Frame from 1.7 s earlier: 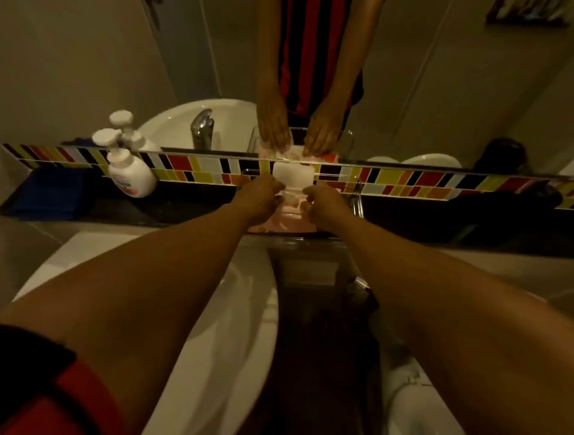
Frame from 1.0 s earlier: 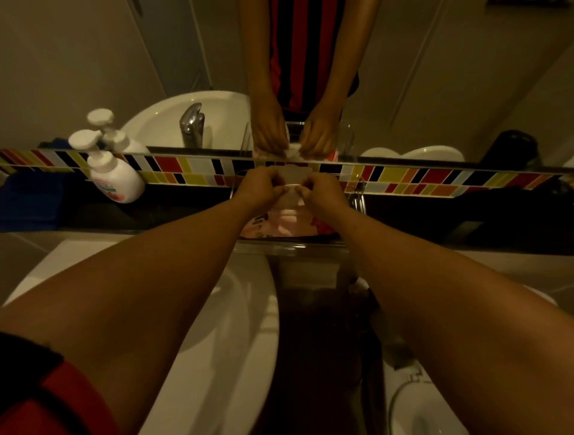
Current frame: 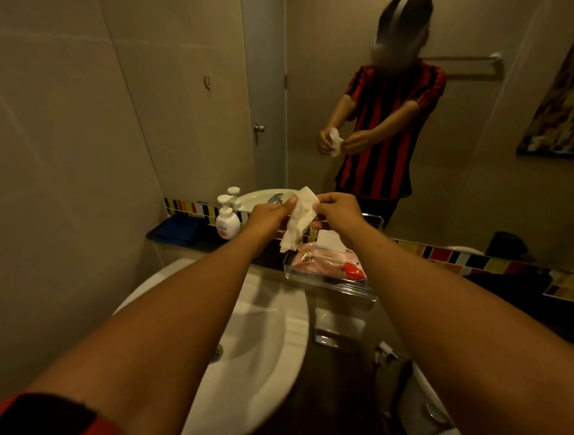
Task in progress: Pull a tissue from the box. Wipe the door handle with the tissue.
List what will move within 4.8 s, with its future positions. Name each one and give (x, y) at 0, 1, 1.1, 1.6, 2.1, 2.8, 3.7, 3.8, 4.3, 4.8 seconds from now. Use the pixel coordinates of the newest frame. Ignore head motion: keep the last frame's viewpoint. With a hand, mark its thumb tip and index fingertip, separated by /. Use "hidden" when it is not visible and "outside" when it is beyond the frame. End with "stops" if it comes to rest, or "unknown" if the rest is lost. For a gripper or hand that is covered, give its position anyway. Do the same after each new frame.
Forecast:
white tissue: (300, 218) (4, 315) outside outside hidden outside outside outside outside outside
left hand: (295, 195)/(294, 211) outside outside outside unknown
right hand: (317, 208)/(312, 203) (52, 293)/(45, 286) outside outside unknown

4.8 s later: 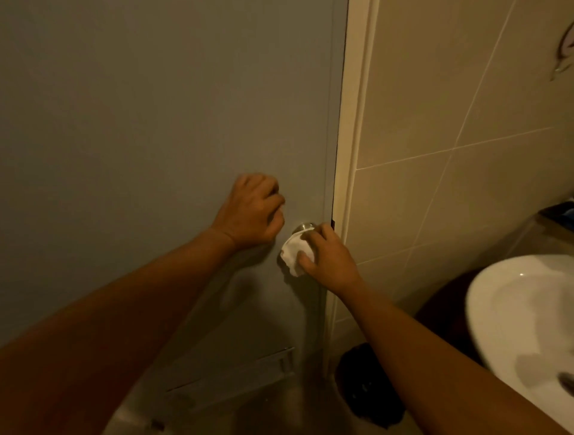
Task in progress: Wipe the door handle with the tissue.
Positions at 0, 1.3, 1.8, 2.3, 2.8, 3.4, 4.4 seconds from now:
white tissue: (296, 251) (303, 241) (304, 244) (306, 238) (306, 246) (318, 247) (313, 234)
left hand: (278, 211)/(274, 205) (284, 184)/(305, 147) (286, 184)/(307, 147) (285, 183)/(305, 146) (284, 183)/(303, 146) (312, 243)/(306, 236) (322, 237)/(306, 231)
right hand: (296, 254)/(301, 237) (297, 237)/(310, 232) (294, 254)/(299, 238) (305, 233)/(314, 237) (296, 265)/(301, 238) (326, 252)/(324, 229) (319, 155)/(296, 132)

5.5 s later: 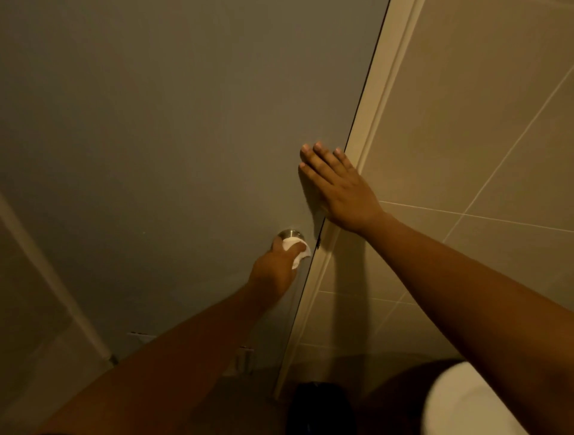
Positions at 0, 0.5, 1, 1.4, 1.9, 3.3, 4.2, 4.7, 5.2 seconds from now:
white tissue: (296, 251) (286, 257) (288, 255) (284, 252) (286, 254) (286, 253) (287, 250) (286, 256) (304, 283)
left hand: (299, 264)/(300, 244) (277, 252)/(278, 242) (285, 257)/(288, 240) (287, 260)/(286, 239) (288, 261)/(286, 243) (287, 261)/(283, 245) (284, 257)/(286, 240) (276, 273)/(277, 280) (282, 315)/(273, 314)
right hand: (323, 195)/(305, 159) (295, 251)/(293, 243) (292, 262)/(297, 247) (284, 259)/(289, 240) (287, 258)/(292, 241) (287, 258)/(291, 240) (293, 261)/(294, 252) (303, 269)/(300, 266) (312, 325)/(313, 326)

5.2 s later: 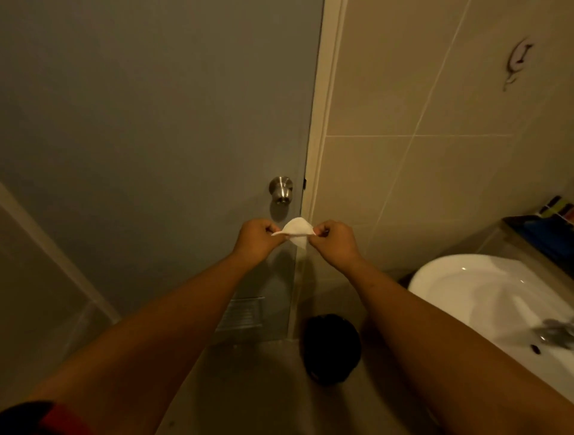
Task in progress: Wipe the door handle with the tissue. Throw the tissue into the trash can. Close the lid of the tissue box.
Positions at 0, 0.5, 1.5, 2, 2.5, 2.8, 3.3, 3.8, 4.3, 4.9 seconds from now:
white tissue: (297, 231) (350, 254) (339, 338) (327, 346) (327, 346) (327, 346) (327, 346) hidden hidden hidden
left hand: (288, 236)/(280, 239) (342, 256)/(340, 257) (340, 308)/(338, 308) (333, 309)/(333, 308) (344, 272)/(337, 274) (405, 255)/(390, 244) outside outside outside outside
right hand: (312, 239)/(313, 239) (373, 264)/(372, 263) (363, 321)/(363, 320) (354, 315)/(356, 314) (385, 283)/(391, 282) (474, 273)/(485, 267) outside outside outside outside

